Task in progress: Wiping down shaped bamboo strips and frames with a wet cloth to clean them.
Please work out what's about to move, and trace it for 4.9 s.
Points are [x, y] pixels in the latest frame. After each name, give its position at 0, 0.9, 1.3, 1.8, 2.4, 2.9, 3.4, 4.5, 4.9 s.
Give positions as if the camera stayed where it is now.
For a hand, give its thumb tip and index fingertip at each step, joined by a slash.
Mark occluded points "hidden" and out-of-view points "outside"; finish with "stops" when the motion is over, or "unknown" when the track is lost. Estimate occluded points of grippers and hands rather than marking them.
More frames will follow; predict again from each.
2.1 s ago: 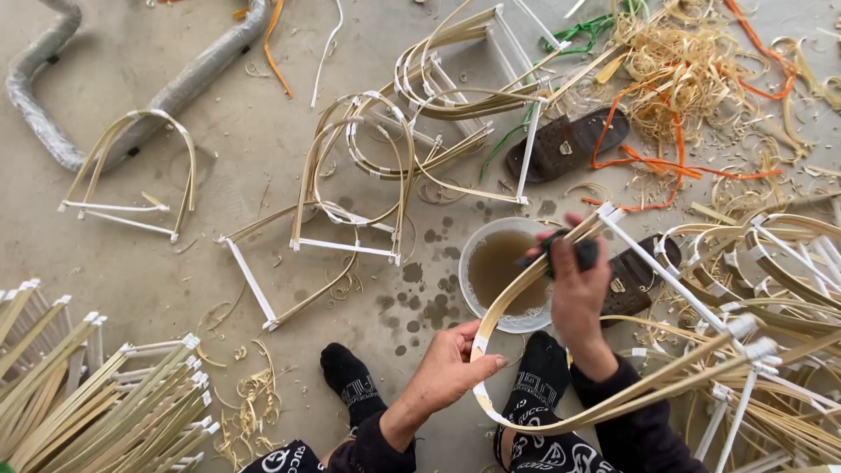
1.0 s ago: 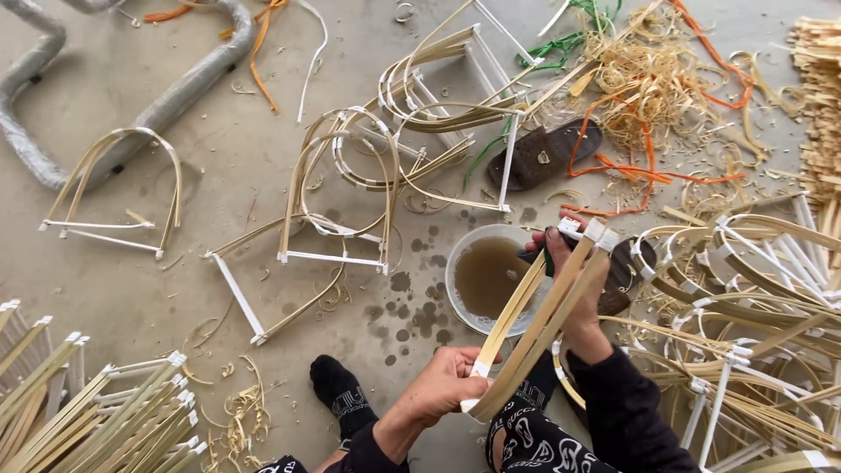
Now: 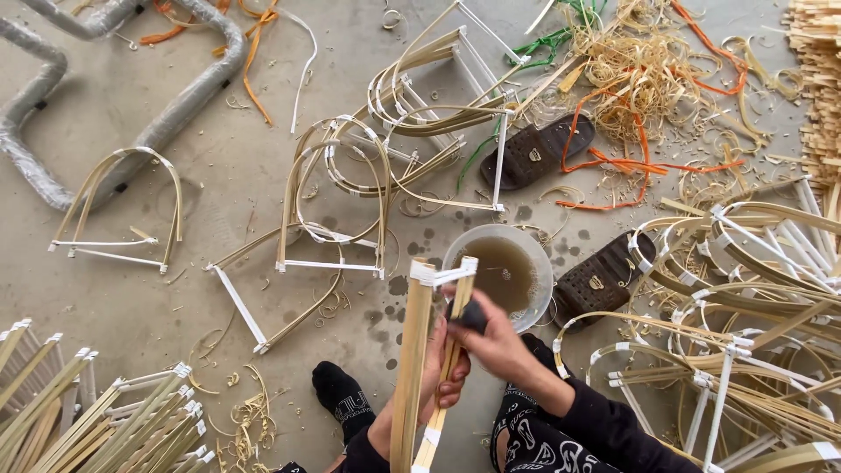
dark wet cloth: [469, 317] [456, 320] [459, 318] [482, 290] [474, 310] [465, 316] [502, 257] [554, 253] [532, 276]
U-shaped bamboo frame with white crossbars: [428, 368] [505, 319] [495, 325] [480, 307] [505, 308] [507, 271] [497, 279] [503, 301] [474, 346]
left hand: [436, 323]/[462, 354] [462, 392]/[443, 394] [458, 398]/[435, 392] [447, 393]/[440, 385] [481, 414]/[461, 406] [450, 376]/[463, 387] [439, 369]/[452, 391] [454, 375]/[463, 410] [482, 380]/[486, 358]
right hand: [448, 328]/[442, 294] [444, 320]/[441, 299] [443, 316]/[442, 295] [479, 292]/[478, 273] [456, 303]/[461, 293] [453, 309]/[448, 303] [496, 253]/[502, 251] [527, 247]/[523, 246] [519, 261]/[515, 250]

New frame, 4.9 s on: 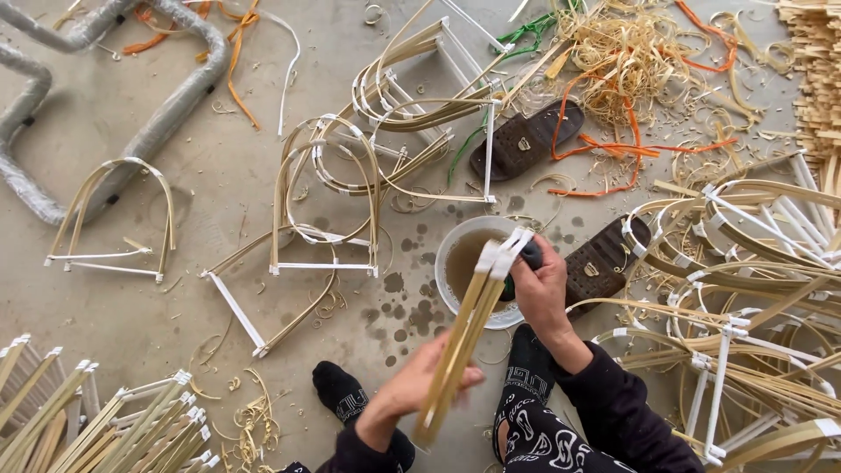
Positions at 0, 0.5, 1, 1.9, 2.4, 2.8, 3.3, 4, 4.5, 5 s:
dark wet cloth: [524, 263] [482, 287] [578, 290] [485, 261] [515, 260] [518, 262] [493, 279] [495, 272] [507, 266] [506, 269]
U-shaped bamboo frame with white crossbars: [469, 335] [479, 334] [569, 248] hidden hidden hidden hidden hidden hidden hidden
U-shaped bamboo frame with white crossbars: [326, 208] [326, 208] [326, 208] [328, 269] [352, 296] [361, 303] [388, 303] [428, 276] [414, 298] [417, 299]
left hand: [477, 368]/[481, 347] [473, 368]/[485, 372] [444, 310]/[460, 307] [326, 278]/[320, 257] [323, 309]/[348, 283] [327, 322]/[359, 295] [353, 311]/[386, 286] [393, 277]/[427, 254] [376, 301]/[412, 276] [378, 301]/[415, 275]
right hand: [511, 248]/[507, 238] [479, 285]/[473, 279] [577, 273]/[564, 266] [485, 289]/[472, 248] [502, 249]/[502, 257] [507, 248]/[505, 267] [481, 286]/[479, 266] [509, 251]/[492, 241] [504, 245]/[503, 230] [509, 233]/[504, 256]

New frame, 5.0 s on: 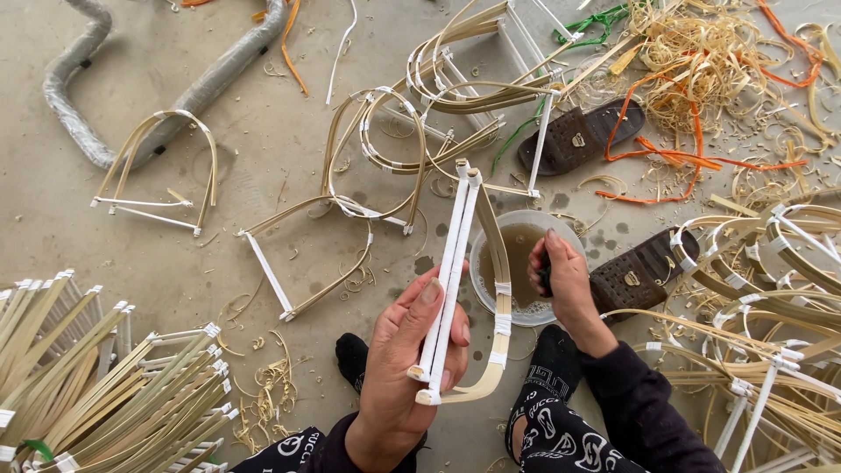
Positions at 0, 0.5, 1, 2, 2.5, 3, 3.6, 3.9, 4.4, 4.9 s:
dark wet cloth: [545, 269] [512, 282] [505, 301] [589, 238] [588, 242] [550, 264] [478, 308] [478, 304] [496, 285] [497, 279]
U-shaped bamboo frame with white crossbars: [465, 289] [494, 281] [544, 273] [551, 302] [564, 313] [524, 321] [478, 221] [479, 241] [526, 297] [538, 269]
left hand: [428, 286]/[466, 265] [454, 264]/[501, 258] [499, 330]/[505, 311] [504, 376]/[523, 341] [506, 380]/[532, 344] [419, 291]/[459, 302] [412, 334]/[439, 346] [414, 329]/[438, 338] [417, 353]/[440, 352] [448, 342]/[462, 350]
right hand: [553, 233]/[544, 257] [486, 294]/[490, 266] [488, 314]/[502, 264] [573, 231]/[571, 222] [580, 233]/[582, 222] [536, 262]/[527, 251] [468, 307]/[456, 292] [468, 302]/[462, 291] [477, 285]/[472, 272] [480, 278]/[489, 272]

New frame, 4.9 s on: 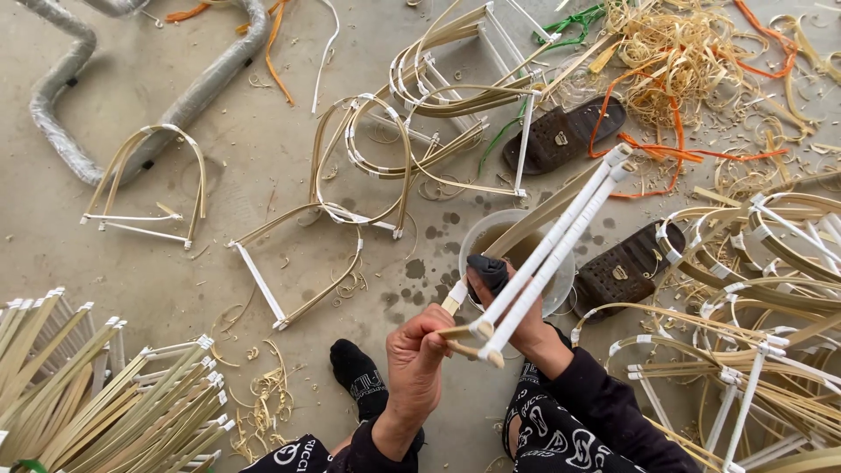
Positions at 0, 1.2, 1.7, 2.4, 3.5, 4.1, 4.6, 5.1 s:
dark wet cloth: [488, 277] [504, 300] [506, 321] [798, 341] [629, 275] [528, 276] [491, 299] [570, 212]
U-shaped bamboo frame with white crossbars: [523, 263] [500, 262] [501, 262] hidden hidden hidden hidden hidden
U-shaped bamboo frame with white crossbars: [361, 163] [361, 163] [361, 163] [362, 163] [393, 201] [490, 250] [512, 273] [524, 283]
left hand: [439, 339]/[454, 347] [448, 344]/[463, 371] [458, 336]/[473, 366] [411, 224]/[406, 207] [411, 307]/[433, 279] [473, 379]/[490, 357] [490, 332]/[465, 280] [489, 354]/[493, 309]
right hand: [471, 276]/[480, 270] [490, 294]/[490, 288] [496, 312]/[492, 311] [835, 334]/[816, 311] [618, 268]/[606, 239] [514, 277]/[514, 264] [478, 303]/[478, 295] [539, 216]/[538, 210]

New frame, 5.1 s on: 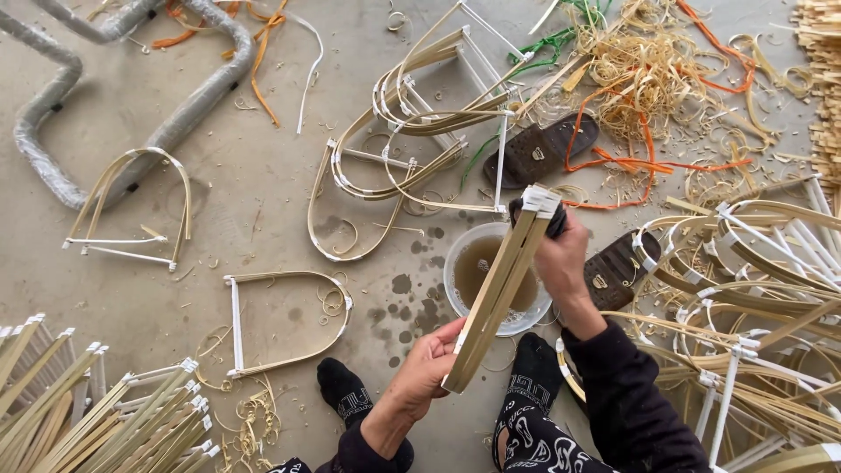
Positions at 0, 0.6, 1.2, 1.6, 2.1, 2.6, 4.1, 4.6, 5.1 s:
dark wet cloth: [545, 219] [527, 250] [558, 250] [532, 244] [496, 284] [468, 323] [456, 301] [465, 297] [475, 313]
U-shaped bamboo frame with white crossbars: [502, 289] [477, 279] [495, 303] [518, 311] [507, 379] [391, 255] [454, 293] [480, 295] [471, 277]
left hand: [473, 362]/[475, 316] [466, 359]/[468, 324] [468, 368]/[478, 327] [466, 374]/[479, 326] [441, 319]/[475, 328] [326, 349]/[371, 352] [392, 378]/[419, 376] [420, 380]/[438, 390] [409, 361]/[434, 381]
right hand: [516, 224]/[515, 218] [507, 257]/[503, 239] [533, 255]/[526, 252] [510, 254]/[513, 248] [482, 275]/[477, 271] [457, 310]/[439, 283] [448, 309]/[445, 293] [447, 300]/[458, 292] [453, 309]/[461, 305]

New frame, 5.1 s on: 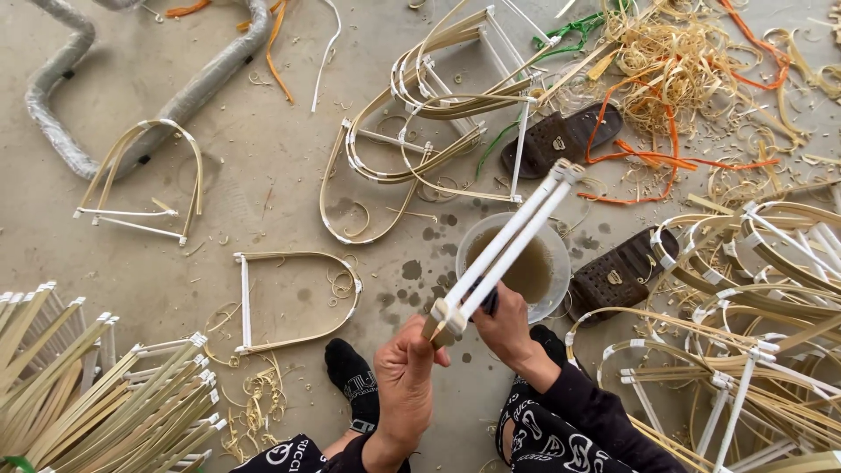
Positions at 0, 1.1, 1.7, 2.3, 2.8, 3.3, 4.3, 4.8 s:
dark wet cloth: [488, 300] [515, 271] [523, 263] [660, 302] [668, 301] [552, 291] [493, 282] [513, 289]
U-shaped bamboo frame with white crossbars: [497, 260] [496, 270] [470, 282] [639, 225] hidden hidden hidden hidden
U-shaped bamboo frame with white crossbars: [296, 301] [296, 301] [296, 301] [296, 301] [278, 301] [238, 214] [510, 270] [495, 269]
left hand: [425, 343]/[449, 364] [437, 342]/[456, 378] [404, 334]/[422, 364] [375, 280]/[378, 259] [355, 293]/[336, 288] [221, 326]/[178, 309] [476, 326]/[487, 315] [481, 338]/[487, 311]
right hand: [465, 295]/[474, 292] [491, 270]/[490, 259] [507, 260]/[508, 260] [633, 297]/[626, 282] [675, 289]/[665, 275] [545, 283]/[532, 263] [482, 289]/[484, 272] [482, 303]/[487, 293]

